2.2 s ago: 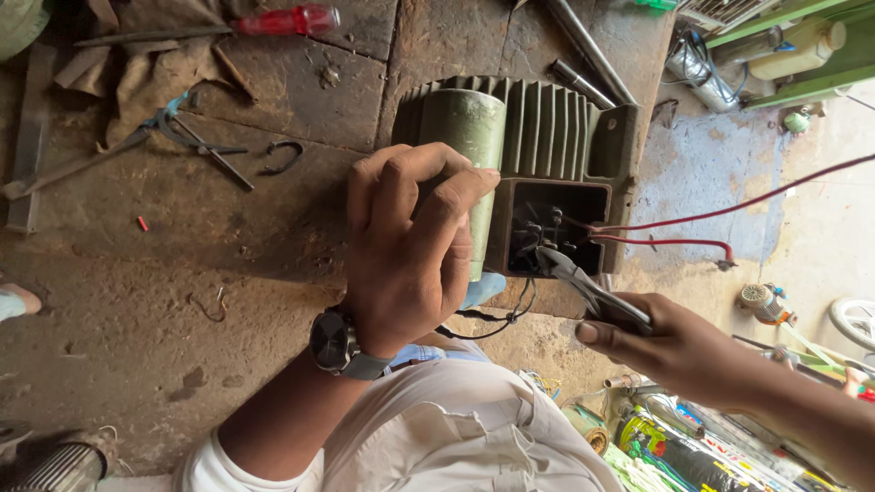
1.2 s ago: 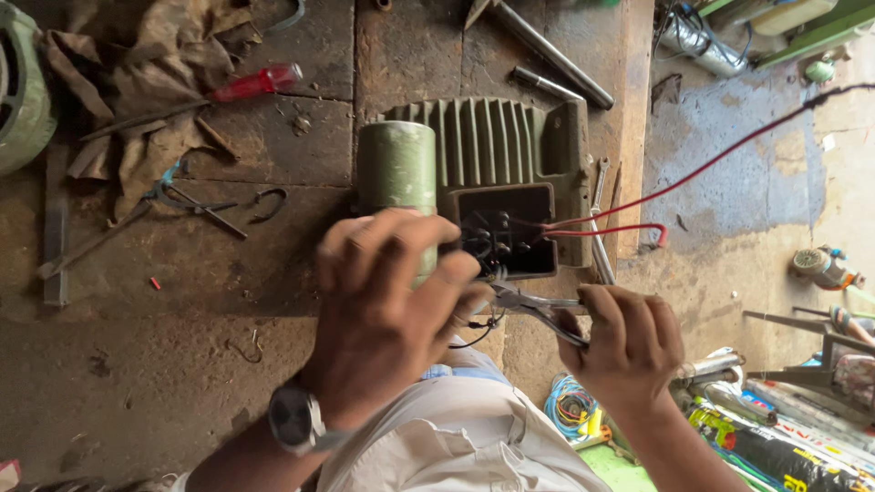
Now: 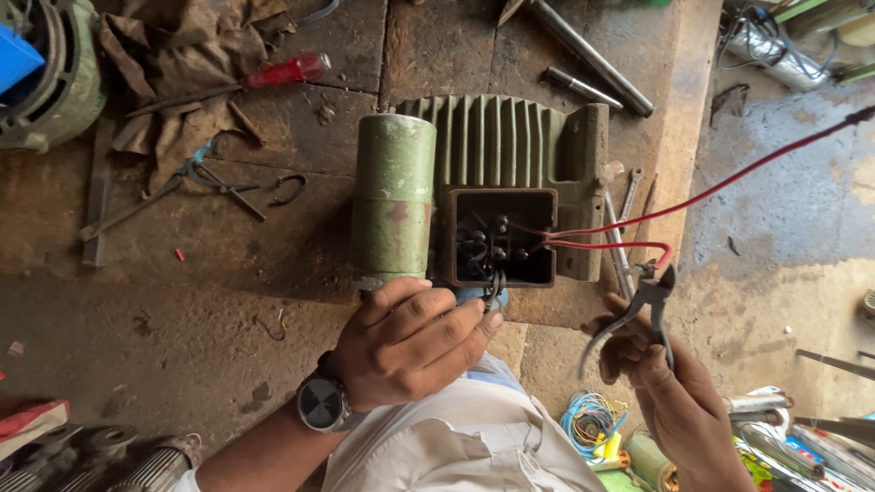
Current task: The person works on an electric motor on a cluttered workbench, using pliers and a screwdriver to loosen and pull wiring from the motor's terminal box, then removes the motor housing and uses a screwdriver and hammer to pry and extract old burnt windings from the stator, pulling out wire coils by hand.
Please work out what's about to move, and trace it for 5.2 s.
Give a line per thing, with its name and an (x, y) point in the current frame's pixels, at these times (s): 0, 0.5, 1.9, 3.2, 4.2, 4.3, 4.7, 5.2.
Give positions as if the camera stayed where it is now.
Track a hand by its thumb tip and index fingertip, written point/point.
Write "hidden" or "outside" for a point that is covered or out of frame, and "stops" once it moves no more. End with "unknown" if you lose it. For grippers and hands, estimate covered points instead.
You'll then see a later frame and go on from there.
metal cutting pliers: (643, 309) (633, 304) (485, 269) (481, 290) (473, 317) (479, 317) (603, 339) (597, 283)
left hand: (474, 329)/(495, 321) (468, 285)/(491, 245) (439, 258)/(431, 253) (445, 275)/(435, 245) (438, 288)/(435, 249) (435, 285)/(442, 258) (460, 303)/(482, 284) (501, 308)/(499, 291)
right hand: (655, 351)/(619, 303) (639, 341)/(609, 302) (535, 287)/(562, 334) (508, 316)/(494, 326) (475, 326)/(491, 314) (492, 326)/(507, 308) (600, 353)/(595, 343) (570, 274)/(590, 237)

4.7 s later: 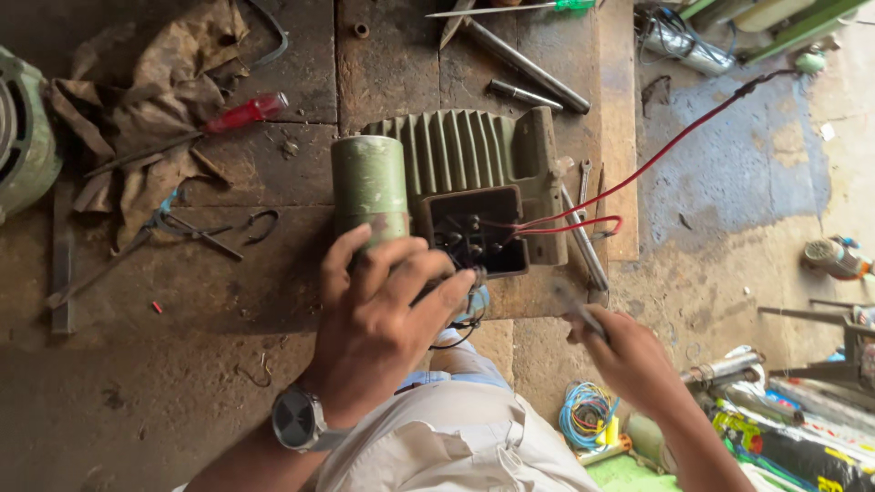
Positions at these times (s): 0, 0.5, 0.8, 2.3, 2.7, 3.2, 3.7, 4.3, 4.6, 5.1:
metal cutting pliers: (582, 316) (568, 267) (561, 243) (548, 274) stops
long green-handled screwdriver: (536, 7) (536, 7) (536, 7) hidden (691, 271) (627, 256) (616, 274) (688, 194) (650, 216) (663, 214)
left hand: (449, 300)/(466, 278) (487, 298)/(482, 283) (472, 317)/(478, 290) (476, 244)/(476, 217) (477, 238)/(520, 224) (473, 240)/(526, 222) (471, 238)/(523, 227) (422, 178)/(432, 150) (426, 178)/(435, 154) (426, 180)/(442, 155)
right hand: (582, 331)/(577, 323) (543, 266)/(555, 228) (539, 252)/(547, 222) outside (870, 342)/outside (806, 330)/(821, 304) (790, 353)/(799, 333) (856, 264)/(845, 254) (826, 260)/(819, 254) (834, 239)/(827, 243)

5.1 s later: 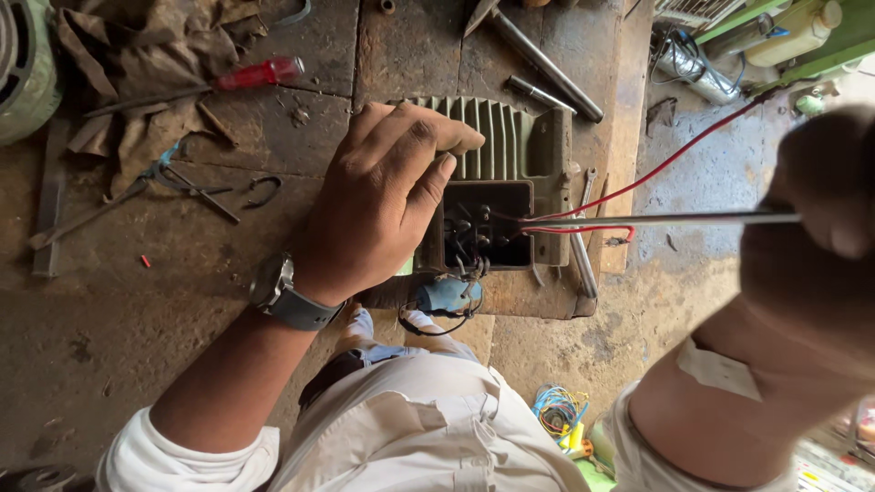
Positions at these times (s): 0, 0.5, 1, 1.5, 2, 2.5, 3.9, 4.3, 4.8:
long green-handled screwdriver: (697, 219) (755, 183) (712, 227) (719, 219) (718, 218) (701, 227) (664, 181) (606, 249) (644, 257)
left hand: (449, 162)/(470, 139) (456, 173)/(473, 163) (589, 247)/(617, 191) (615, 263)/(589, 227) (603, 263)/(582, 227) (587, 263)/(558, 224) (487, 243)/(525, 199) (506, 254)/(479, 227) (491, 240)/(509, 222)
right hand: (854, 264)/(843, 267) outside/(865, 257) outside outside outside outside unknown

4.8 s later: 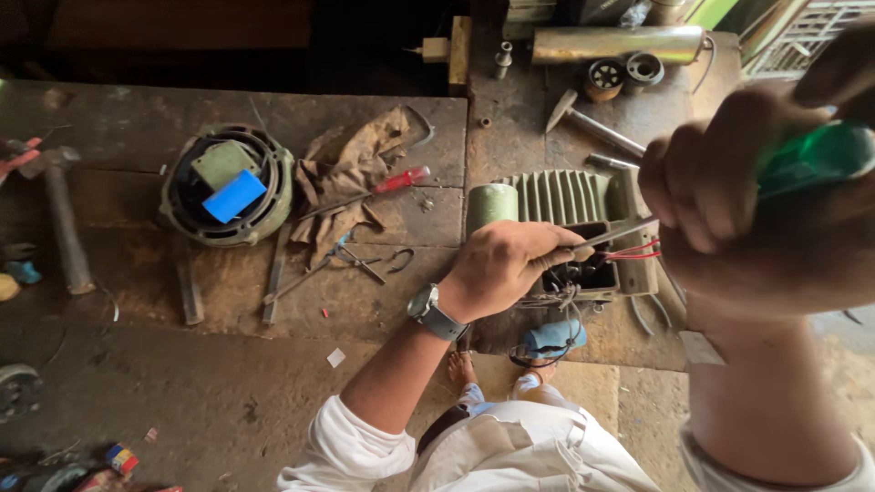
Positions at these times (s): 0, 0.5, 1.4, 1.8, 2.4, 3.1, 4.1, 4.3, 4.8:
long green-handled screwdriver: (649, 221) (685, 170) (636, 181) (648, 197) (639, 202) (861, 296) outside outside outside
black terminal block with red wires: (571, 275) (571, 275) (571, 275) (571, 275) (571, 275) (571, 275) (592, 256) (591, 256) (596, 263)
left hand: (572, 255)/(584, 241) (572, 253)/(590, 237) (579, 268)/(549, 242) (577, 265)/(555, 249) (575, 265)/(558, 244) (592, 324)/(575, 221) (564, 271)/(563, 254) (568, 269)/(567, 250) (575, 280)/(590, 234)
right hand: (865, 125)/(783, 122) outside/(768, 100) (869, 107)/(716, 144) (872, 83)/(729, 111) (831, 129)/(712, 142) outside outside outside outside

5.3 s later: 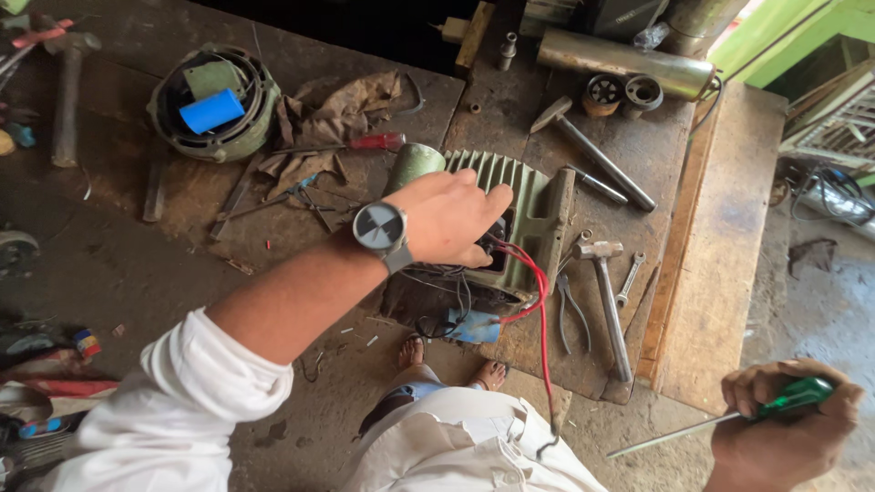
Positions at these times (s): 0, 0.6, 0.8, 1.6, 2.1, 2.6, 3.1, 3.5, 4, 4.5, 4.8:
metal cutting pliers: (570, 309) (570, 309) (570, 309) (570, 309) (570, 309) (560, 310) (533, 353) (479, 350) (455, 328) (489, 362) (481, 373)
long green-handled screwdriver: (727, 417) (558, 358) (542, 358) (603, 279) (622, 229) stops
black terminal block with red wires: (494, 235) (443, 162) (400, 175) (360, 281) (372, 310) (365, 331) (352, 317) (346, 299) (343, 295) (357, 243) (346, 230)
left hand: (480, 263)/(483, 206) (452, 198)/(441, 130) (428, 214)/(398, 153) (380, 270)/(361, 254) (371, 294)/(372, 282) (353, 317)/(368, 288) (347, 306)/(368, 281) (338, 282)/(369, 279) (333, 274)/(370, 270) (347, 210)/(387, 208) (333, 192)/(382, 200)
right hand: (858, 400)/(775, 392) (547, 362)/(548, 343) (534, 363)/(541, 338) (615, 331)/(624, 318) (560, 312)/(579, 303) (561, 318)/(578, 324) (525, 371)/(524, 371) (485, 371)/(482, 372) (473, 349)/(457, 347) (503, 367)/(482, 381) (490, 382)/(468, 392)

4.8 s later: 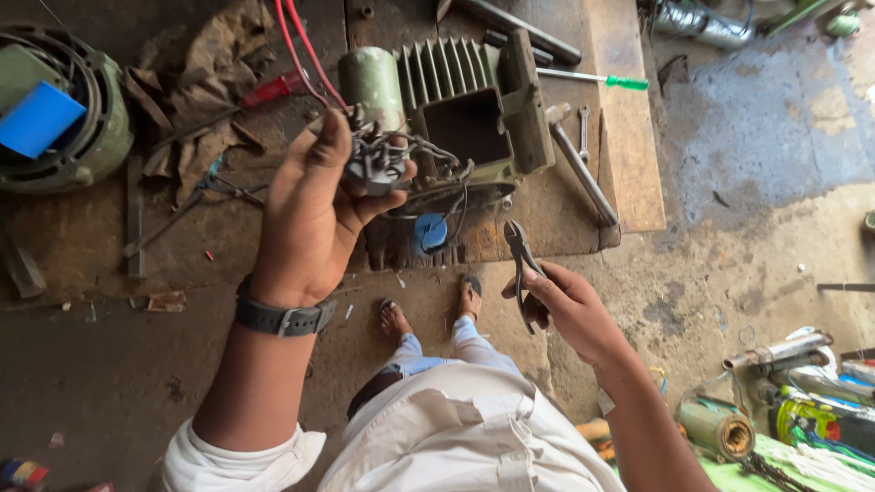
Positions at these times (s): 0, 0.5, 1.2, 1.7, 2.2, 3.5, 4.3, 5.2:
metal cutting pliers: (524, 267) (503, 261) (420, 259) (431, 259) (423, 261) (413, 274) (539, 270) (557, 278)
black terminal block with red wires: (375, 159) (365, 234) (366, 251) (370, 259) (376, 261) (355, 281) (79, 231) outside
left hand: (323, 126)/(370, 121) (331, 221)/(349, 201) (353, 252)/(353, 221) (349, 255)/(358, 225) (342, 248)/(379, 240) (340, 275)/(345, 260) (15, 215)/(68, 203) outside
right hand: (528, 273)/(510, 293) (507, 281)/(489, 277) (430, 276)/(442, 259) (444, 271)/(454, 263) (438, 282)/(440, 276) (430, 282)/(444, 275) (541, 275)/(535, 281) (554, 286)/(561, 280)

